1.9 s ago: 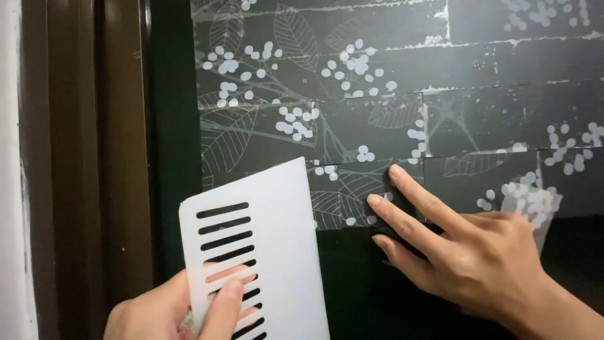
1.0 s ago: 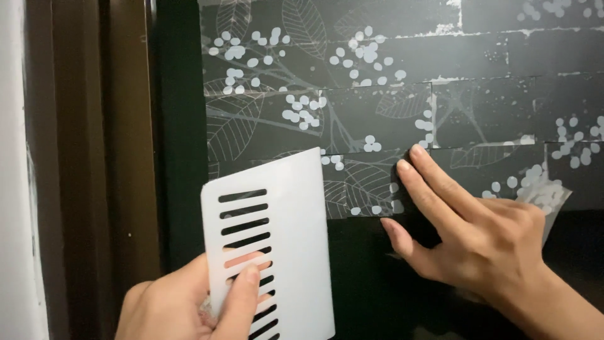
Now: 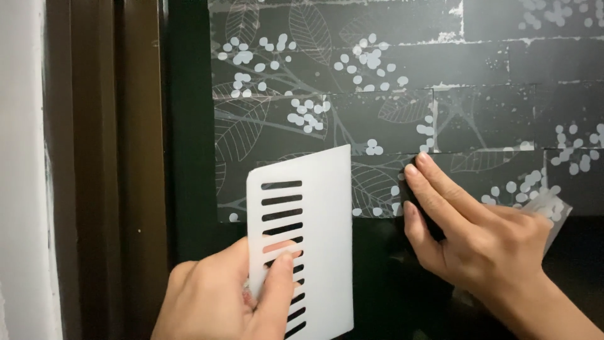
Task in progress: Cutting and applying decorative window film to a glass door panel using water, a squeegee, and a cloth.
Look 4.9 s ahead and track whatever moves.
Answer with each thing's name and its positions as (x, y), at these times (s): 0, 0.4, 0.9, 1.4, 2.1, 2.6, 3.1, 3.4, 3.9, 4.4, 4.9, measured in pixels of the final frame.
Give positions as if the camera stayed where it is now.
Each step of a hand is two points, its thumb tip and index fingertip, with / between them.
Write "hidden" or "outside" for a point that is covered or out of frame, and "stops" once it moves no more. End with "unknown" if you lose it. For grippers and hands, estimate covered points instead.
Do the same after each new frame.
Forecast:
white slotted plastic scraper: (302, 247) (209, 267) (283, 297) (278, 280) (268, 309) (280, 301) (280, 305) (281, 307) (281, 306) (277, 311) (273, 320)
striped beige cloth: (248, 297) (105, 325) hidden hidden hidden hidden hidden hidden hidden hidden hidden
small cut piece of floral window film: (547, 215) (554, 212) (481, 199) (469, 196) (469, 202) (489, 202) (509, 203) (517, 204) (523, 208) (535, 220) (535, 220)
left hand: (287, 258)/(297, 259) (183, 297)/(197, 278) (240, 304)/(242, 310) (239, 289)/(199, 307) (221, 323)/(180, 339) (236, 320)/(214, 326) (220, 327)/(245, 329) (213, 332)/(257, 330) (210, 328)/(260, 326) (234, 333)/(235, 336) (226, 339)/outside
right hand: (415, 196)/(407, 173) (405, 218)/(394, 196) (349, 230)/(332, 183) (348, 222)/(331, 178) (353, 235)/(336, 202) (421, 239)/(414, 200) (382, 239)/(370, 203) (386, 238)/(375, 207) (384, 243)/(375, 210) (392, 251)/(378, 218) (389, 252)/(370, 223)

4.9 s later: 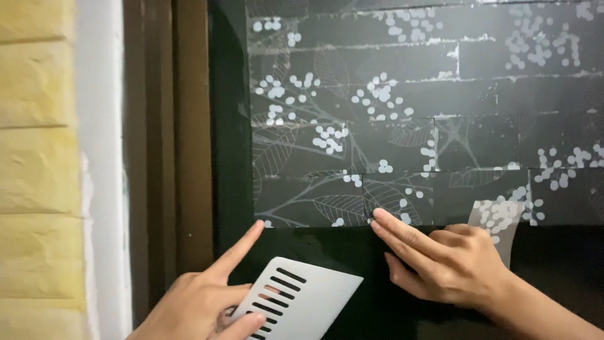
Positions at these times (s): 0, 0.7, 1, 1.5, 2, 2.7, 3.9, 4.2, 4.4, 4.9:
white slotted plastic scraper: (294, 304) (289, 320) (287, 320) (270, 324) (233, 278) (181, 201) (510, 243) (434, 222) (575, 221) (386, 216)
small cut piece of floral window film: (495, 225) (427, 179) (366, 164) (379, 165) (451, 170) outside outside outside outside outside
left hand: (259, 317)/(250, 330) (263, 319)/(239, 335) (264, 320)/(244, 332) (250, 327)/(252, 321) (210, 270)/(223, 271) (160, 200)/(163, 226) (504, 253)/(478, 281) (437, 240)/(416, 264) (576, 231)/(535, 256) (381, 227)/(357, 241)
right hand: (387, 250)/(372, 226) (314, 218)/(306, 190) (279, 208)/(256, 180) (293, 202)/(273, 178) (344, 201)/(317, 166) (555, 205)/(544, 177) outside outside outside outside

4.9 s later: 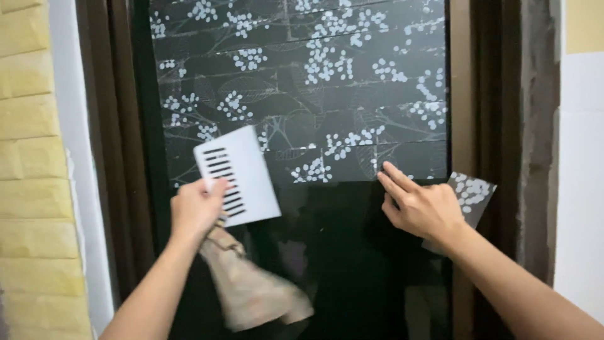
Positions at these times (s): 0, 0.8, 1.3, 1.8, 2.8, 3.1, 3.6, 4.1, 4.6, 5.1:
white slotted plastic scraper: (238, 177) (183, 164) (276, 157) (212, 164) (150, 168) (195, 161) (284, 149) (304, 163) (335, 160) (171, 185)
striped beige cloth: (250, 283) (159, 285) (259, 275) (167, 265) (130, 284) (192, 290) (284, 294) (304, 293) outside (419, 224)
small cut piece of floral window film: (465, 206) (460, 205) (464, 206) (463, 207) (457, 206) (462, 203) (461, 199) (463, 188) (413, 275) (499, 223)
left hand: (226, 182)/(222, 192) (173, 166)/(166, 173) (267, 158)/(266, 165) (201, 164)/(197, 171) (141, 169)/(143, 179) (199, 176)/(199, 178) (297, 169)/(296, 166) (315, 180)/(305, 163) (328, 183)/(332, 181) (161, 202)/(176, 197)
right hand: (393, 194)/(382, 175) (390, 195)/(377, 173) (391, 196)/(378, 174) (392, 196)/(378, 175) (383, 192)/(376, 174) (383, 197)/(377, 174) (375, 192)/(369, 160) (372, 185)/(368, 150) (338, 289)/(347, 284) (418, 184)/(440, 204)

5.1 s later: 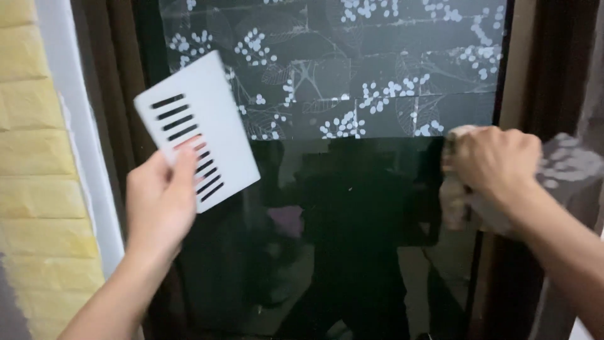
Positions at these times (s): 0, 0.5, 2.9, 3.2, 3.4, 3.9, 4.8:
white slotted plastic scraper: (198, 130) (157, 197) outside outside outside outside outside
striped beige cloth: (457, 179) (267, 228) outside (498, 236) (507, 230) outside outside
small cut piece of floral window film: (552, 177) (298, 193) (517, 324) (593, 176) (599, 178) (519, 322) outside
left hand: (189, 150)/(202, 146) (140, 213)/(145, 231) outside outside outside outside outside
right hand: (461, 136)/(482, 158) (234, 188)/(243, 177) (489, 339)/(495, 339) (516, 194)/(502, 173) (526, 178)/(513, 184) (489, 323)/(481, 320) outside

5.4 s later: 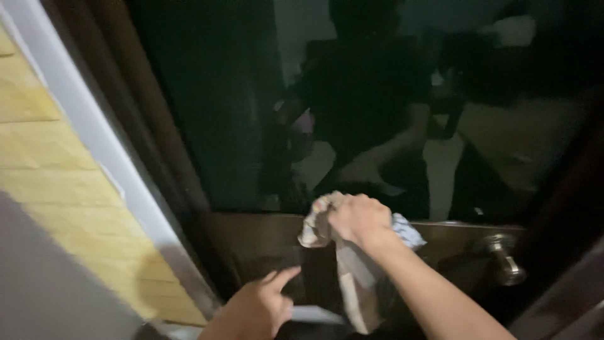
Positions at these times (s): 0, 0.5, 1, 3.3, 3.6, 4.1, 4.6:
white slotted plastic scraper: (310, 314) hidden hidden (290, 310) (341, 314) (368, 299) outside
striped beige cloth: (342, 260) (207, 249) (348, 252) (472, 263) (498, 240) (476, 239) (505, 317)
small cut piece of floral window film: (401, 236) (262, 218) (414, 215) (547, 229) outside (552, 228) (585, 271)
right hand: (336, 211)/(342, 213) (214, 218)/(223, 207) (344, 270)/(352, 227) (488, 248)/(487, 244) (524, 200)/(520, 190) (491, 246)/(492, 231) (510, 324)/(479, 297)

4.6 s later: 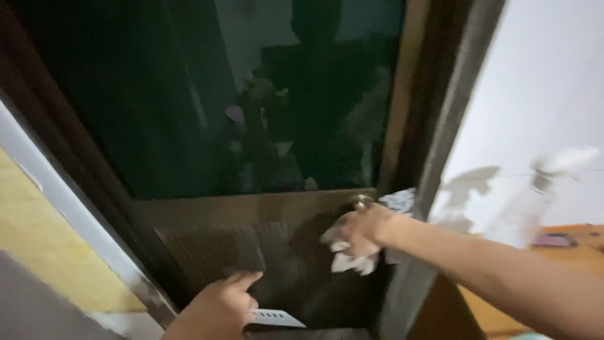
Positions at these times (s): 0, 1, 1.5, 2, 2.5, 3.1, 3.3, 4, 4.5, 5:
white slotted plastic scraper: (271, 318) outside outside outside outside outside outside outside stops
striped beige cloth: (349, 250) outside outside outside outside outside outside stops
small cut piece of floral window film: (398, 210) outside outside outside outside outside outside outside outside outside
left hand: (259, 320)/(239, 322) outside outside outside outside outside outside outside outside outside
right hand: (349, 254)/(340, 241) outside outside outside outside outside outside outside outside outside

